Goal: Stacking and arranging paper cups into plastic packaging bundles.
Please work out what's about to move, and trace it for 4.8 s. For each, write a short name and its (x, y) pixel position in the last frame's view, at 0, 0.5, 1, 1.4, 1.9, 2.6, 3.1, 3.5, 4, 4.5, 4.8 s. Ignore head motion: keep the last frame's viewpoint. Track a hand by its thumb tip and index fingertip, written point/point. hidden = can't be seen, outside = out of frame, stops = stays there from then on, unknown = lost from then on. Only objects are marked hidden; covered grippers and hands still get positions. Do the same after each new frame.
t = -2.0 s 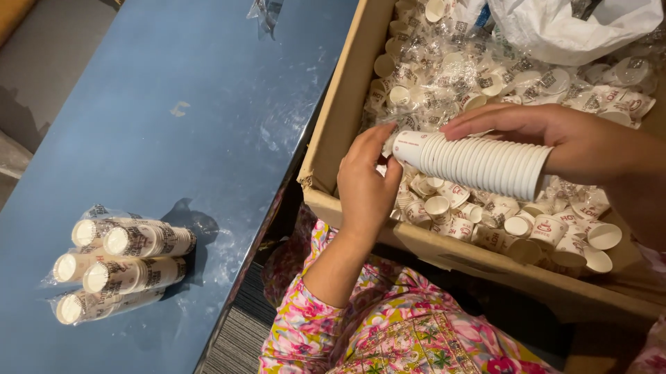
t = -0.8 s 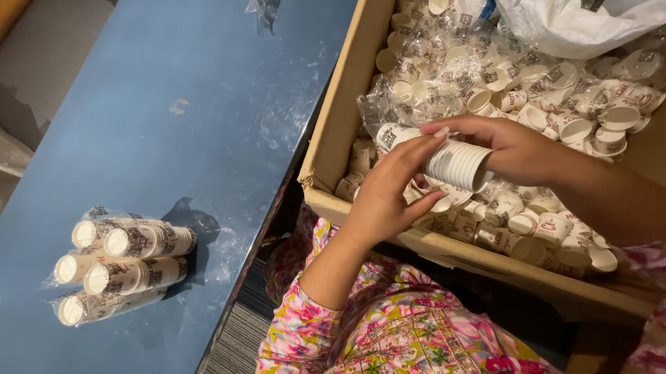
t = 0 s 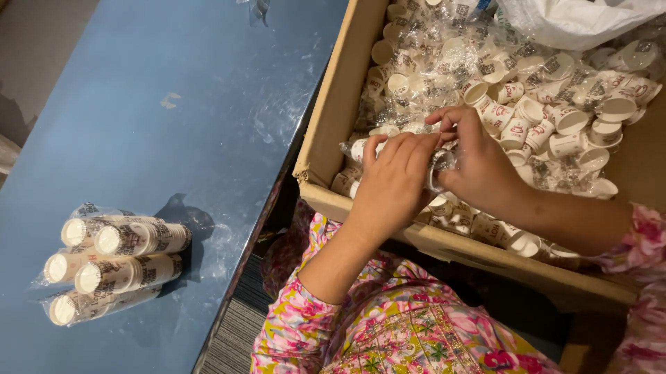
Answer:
stack of paper cups for a sleeve: (401, 158) (433, 165) (441, 185) (425, 191) (429, 164) (449, 142) (454, 249) (177, 351) (194, 296) (175, 291) (174, 270)
clear plastic sleeve: (395, 156) (433, 163) (446, 182) (425, 177) (429, 164) (449, 142) (454, 249) (177, 351) hidden hidden hidden
wrapped stack of paper cups: (106, 225) (106, 225) (106, 225) (106, 225) (106, 225) (106, 225) (106, 225) (106, 225) (106, 225) (146, 251) (152, 246)
wrapped stack of paper cups: (142, 239) (142, 239) (142, 239) (142, 239) (142, 239) (142, 239) (142, 239) (142, 239) (142, 239) (183, 253) (192, 247)
left hand: (422, 184)/(435, 134) (446, 197)/(415, 125) (445, 206)/(434, 162) (409, 174)/(409, 159) (432, 186)/(420, 172) (419, 175)/(390, 136) (431, 242)/(424, 225) (211, 306)/(160, 314) (213, 301)/(177, 301) (199, 299)/(167, 303) (198, 285)/(169, 270)
right hand: (441, 171)/(439, 128) (448, 149)/(453, 137) (461, 150)/(459, 143) (440, 176)/(439, 157) (470, 158)/(482, 131) (473, 116)/(470, 96) (464, 177)/(435, 157) (397, 170)/(379, 158) (256, 217)/(236, 193) (260, 242)/(233, 229) (260, 242)/(232, 228)

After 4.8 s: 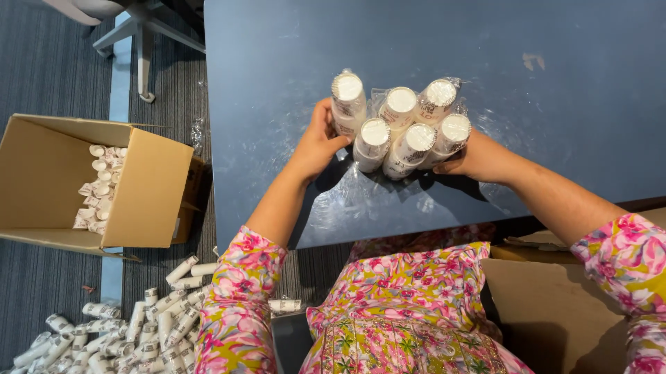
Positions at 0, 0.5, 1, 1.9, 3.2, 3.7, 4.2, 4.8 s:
stack of paper cups for a sleeve: (349, 106) (373, 110) (376, 116) (374, 121) (367, 132) stops
wrapped stack of paper cups: (435, 102) (448, 99) (445, 101) (439, 105) (422, 121) (417, 119) (417, 116) (429, 110)
wrapped stack of paper cups: (446, 138) (459, 138) (451, 138) (443, 148) (443, 148) (443, 148) (437, 144) (428, 147)
wrapped stack of paper cups: (399, 108) (409, 113) (411, 114) (403, 112) (403, 112) (403, 112) (390, 107) (401, 114)
wrapped stack of paper cups: (410, 150) (420, 152) (416, 154) (411, 170) (411, 170) (411, 170) (409, 171) (397, 169)
wrapped stack of paper cups: (371, 144) (380, 154) (379, 158) (373, 165) (370, 171) (369, 171) (369, 169) (357, 176)
left hand: (351, 140)/(344, 101) (339, 115)/(357, 84) (356, 138)/(368, 99) (348, 137)/(361, 104) (343, 141)/(357, 106) (338, 142)/(346, 97) (335, 135)/(346, 95) (364, 140)/(365, 101)
right hand: (436, 172)/(426, 133) (431, 174)/(444, 102) (423, 174)/(422, 131) (459, 109)/(460, 68) (433, 105)/(419, 103) (461, 89)/(440, 92) (441, 167)/(427, 129) (419, 181)/(427, 117)

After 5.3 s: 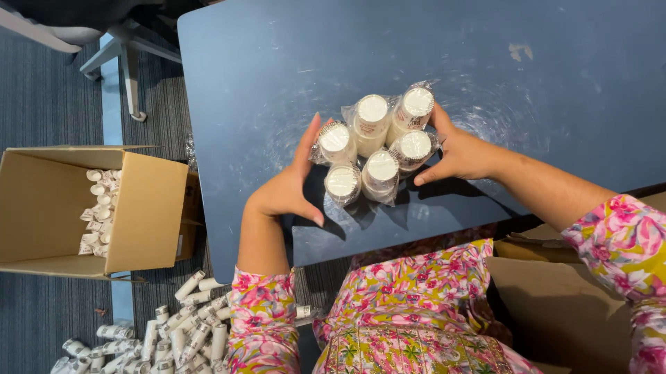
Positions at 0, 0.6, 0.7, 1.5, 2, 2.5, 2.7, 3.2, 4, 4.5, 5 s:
stack of paper cups for a sleeve: (337, 146) (339, 125) (337, 125) (326, 135) (324, 133) (342, 137) (342, 137) (342, 137) hidden hidden hidden
wrapped stack of paper cups: (411, 113) (401, 116) (403, 114) (515, 80) stops
wrapped stack of paper cups: (412, 151) (410, 149) (411, 148) (484, 120) stops
wrapped stack of paper cups: (371, 122) (369, 105) (369, 106) (361, 115) (362, 111) (395, 89) stops
wrapped stack of paper cups: (381, 176) (380, 177) (382, 177) (374, 177) (374, 148) (407, 128) stops
wrapped stack of paper cups: (342, 184) (345, 163) (345, 162) (357, 155) stops
white paper cup with red print: hidden hidden hidden hidden hidden hidden hidden hidden hidden (649, 274) outside
left hand: (322, 227)/(316, 116) (354, 194)/(324, 98) (347, 198)/(320, 96) (291, 99)/(348, 98) (299, 104)/(343, 105) (276, 99)/(313, 66) (193, 118)/(200, 78) (608, 360)/(596, 284) outside outside outside
right hand: (418, 183)/(418, 94) (398, 186)/(403, 97) (401, 183)/(409, 89) (399, 252)/(373, 204) (393, 234)/(368, 182) (451, 224)/(451, 205) (581, 215)/(560, 168) outside outside (614, 302)/(637, 277) outside

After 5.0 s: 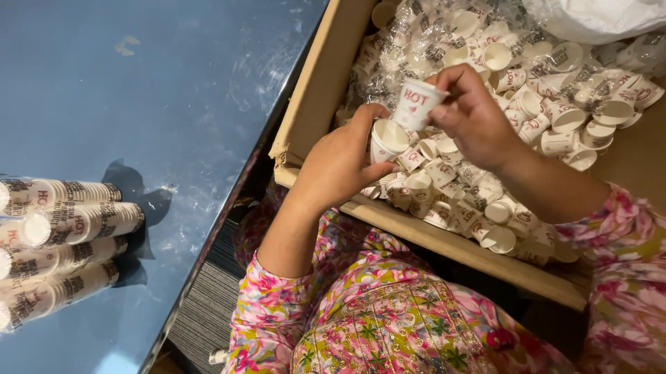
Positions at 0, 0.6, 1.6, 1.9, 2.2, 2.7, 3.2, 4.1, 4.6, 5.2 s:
short stack of nested paper cups: (387, 141) (382, 139) (393, 156) (401, 148) (393, 143) (390, 150) (384, 128) (382, 154) (377, 125) (382, 138)
white paper cup with red print: hidden hidden hidden hidden hidden hidden (396, 152) (390, 137) hidden hidden
white paper cup with red print: hidden hidden hidden hidden hidden hidden hidden hidden (394, 162) (391, 117)
left hand: (391, 169)/(382, 113) (387, 159)/(383, 113) (397, 183)/(397, 87) (398, 172)/(419, 116) (392, 170)/(398, 105) (393, 177)/(379, 87) (388, 156)/(386, 101) (388, 178)/(385, 88) (387, 153)/(378, 93) (388, 165)/(381, 83)
right hand: (435, 111)/(434, 94) (409, 162)/(405, 153) (417, 133)/(411, 124) (417, 135)/(403, 122) (455, 154)/(456, 155) (418, 149)/(410, 137) (397, 152)/(395, 144) (413, 148)/(411, 138) (406, 181)/(401, 169) (411, 142)/(407, 128)

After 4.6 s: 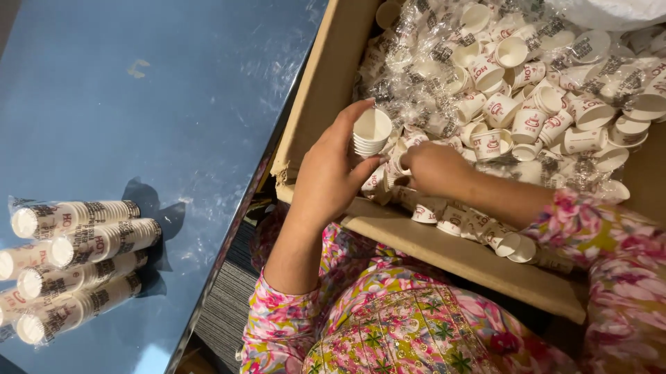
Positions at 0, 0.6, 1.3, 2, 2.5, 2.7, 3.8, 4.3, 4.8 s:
short stack of nested paper cups: (370, 133) (377, 146) (378, 142) (384, 142) (375, 133) (376, 135) (385, 140) stops
white paper cup with red print: (400, 161) (386, 123) hidden hidden hidden hidden hidden hidden hidden
white paper cup with red print: hidden hidden hidden hidden (395, 170) (408, 144) hidden hidden hidden
left hand: (383, 160)/(368, 100) (386, 172)/(369, 91) (383, 167)/(376, 112) (389, 171)/(386, 110) (385, 160)/(372, 100) (384, 162)/(372, 101) (388, 168)/(385, 112) (390, 173)/(371, 93) (386, 169)/(381, 116)
right hand: (414, 180)/(408, 168) (409, 146)/(403, 133) (406, 168)/(393, 160) (409, 159)/(397, 155) (410, 178)/(389, 163) (409, 158)/(405, 137) (406, 175)/(401, 171) (433, 118)/(438, 108) (399, 137)/(397, 126)

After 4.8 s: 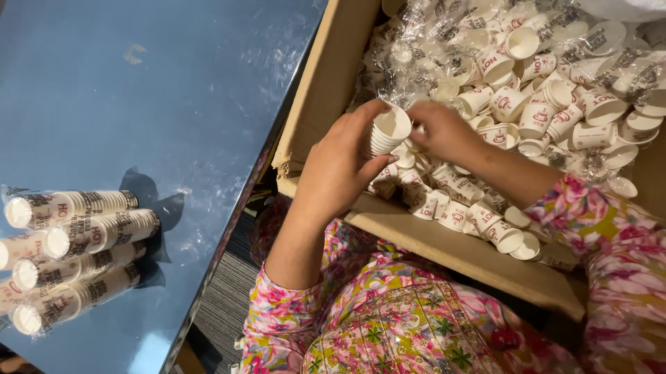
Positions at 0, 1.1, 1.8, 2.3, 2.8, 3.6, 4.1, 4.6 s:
white paper cup with red print: hidden hidden hidden hidden (409, 144) (397, 115) hidden hidden
left hand: (388, 160)/(383, 107) (383, 157)/(382, 94) (386, 160)/(378, 93) (386, 157)/(381, 89) (388, 161)/(380, 91) (392, 170)/(378, 85) (386, 155)/(370, 82) (388, 154)/(372, 82)
right hand: (402, 128)/(399, 117) (404, 151)/(401, 140) (417, 139)/(413, 135) (426, 150)/(426, 146) (421, 143)/(419, 137) (406, 142)/(404, 124) (388, 198)/(386, 193) (436, 116)/(424, 97)

